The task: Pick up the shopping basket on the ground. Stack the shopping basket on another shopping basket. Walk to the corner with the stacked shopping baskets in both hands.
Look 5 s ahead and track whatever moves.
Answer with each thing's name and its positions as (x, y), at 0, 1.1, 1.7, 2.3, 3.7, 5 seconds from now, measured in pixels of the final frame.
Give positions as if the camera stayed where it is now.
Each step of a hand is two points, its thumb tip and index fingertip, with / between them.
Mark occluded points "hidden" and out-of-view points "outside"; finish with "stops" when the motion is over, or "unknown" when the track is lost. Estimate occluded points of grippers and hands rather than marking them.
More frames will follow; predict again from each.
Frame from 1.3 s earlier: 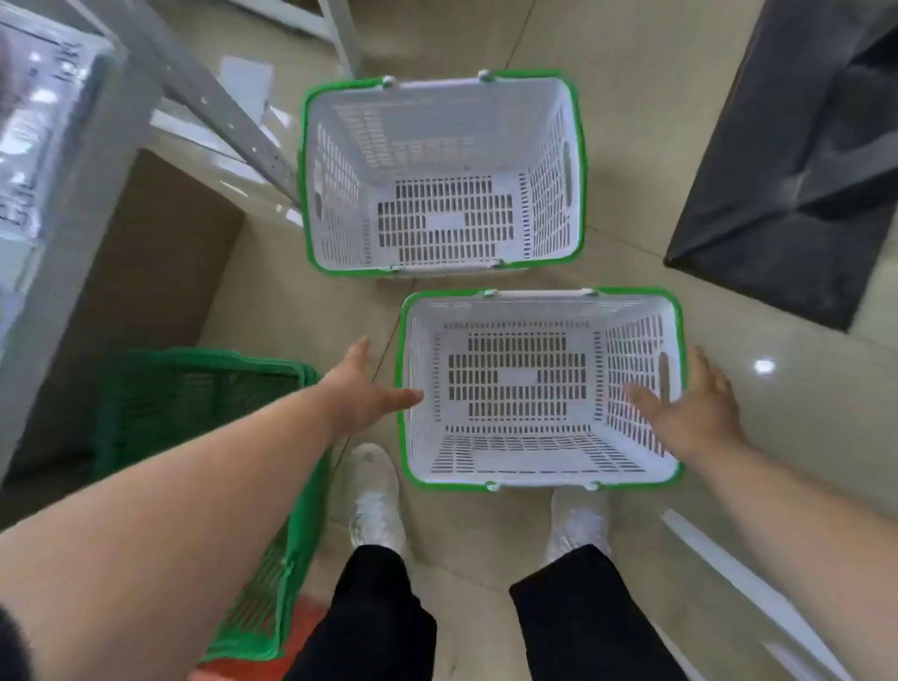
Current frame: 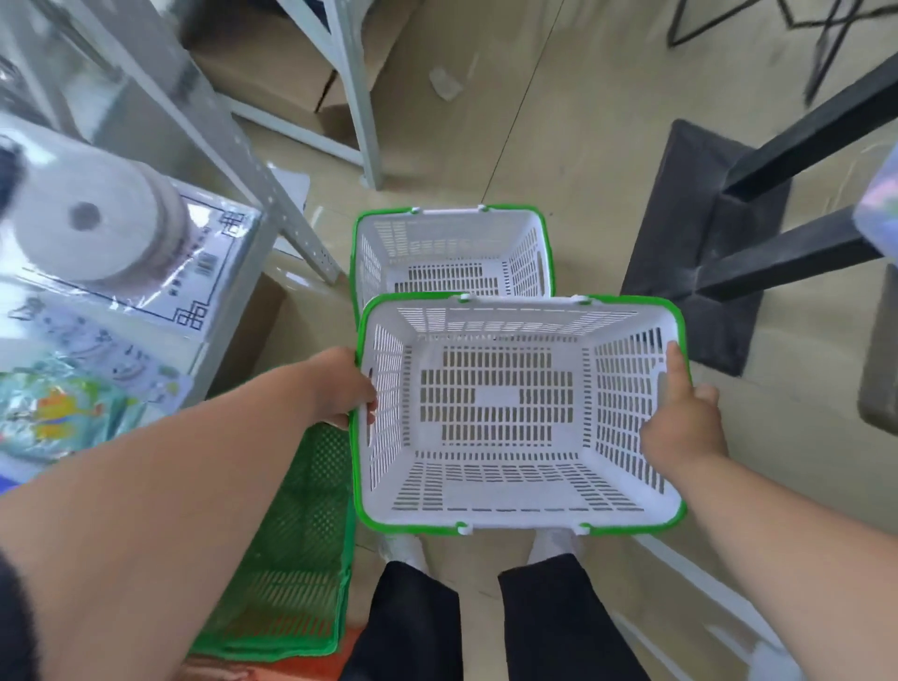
white shopping basket with green handles: (512, 410) (453, 253) (456, 259) (456, 268) (262, 533) (300, 535)
left hand: (366, 398)/(374, 387) (337, 240)/(342, 240) (349, 263)/(349, 248) (357, 282)/(353, 265) outside (294, 638)/(279, 664)
right hand: (665, 413)/(676, 340) (564, 236)/(571, 195) (547, 252)/(557, 234) (545, 254)/(549, 229) (310, 381)/(318, 358) (305, 428)/(294, 404)

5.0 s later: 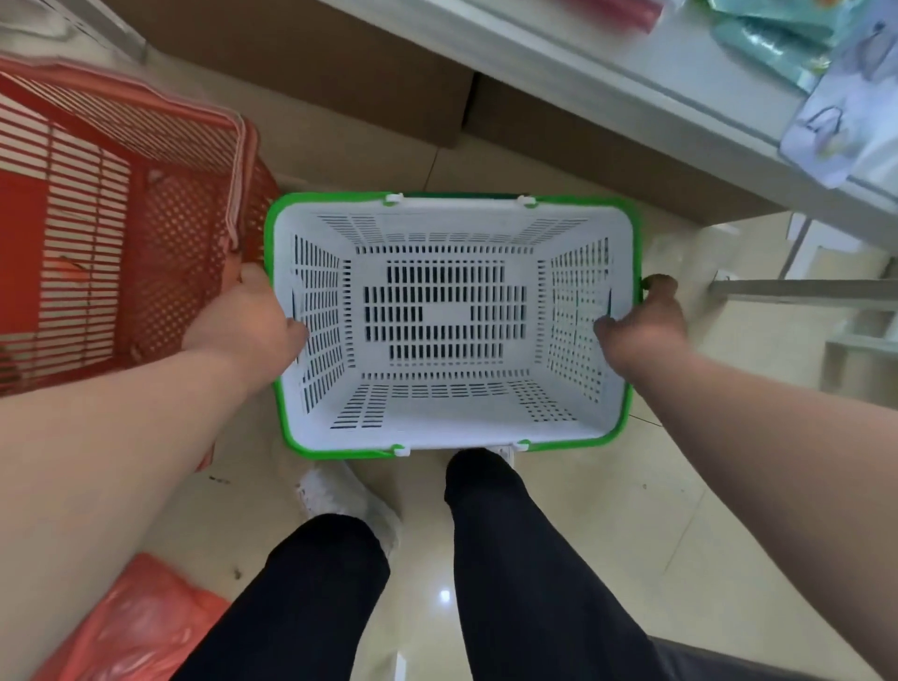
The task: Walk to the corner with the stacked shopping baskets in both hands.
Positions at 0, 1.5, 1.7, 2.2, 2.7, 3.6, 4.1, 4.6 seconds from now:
white shopping basket with green handles: (452, 323) outside outside outside outside (15, 294) outside outside
left hand: (297, 322)/(255, 297) outside outside outside outside outside outside outside
right hand: (607, 319)/(639, 296) outside outside outside outside (41, 101)/(36, 96) outside outside

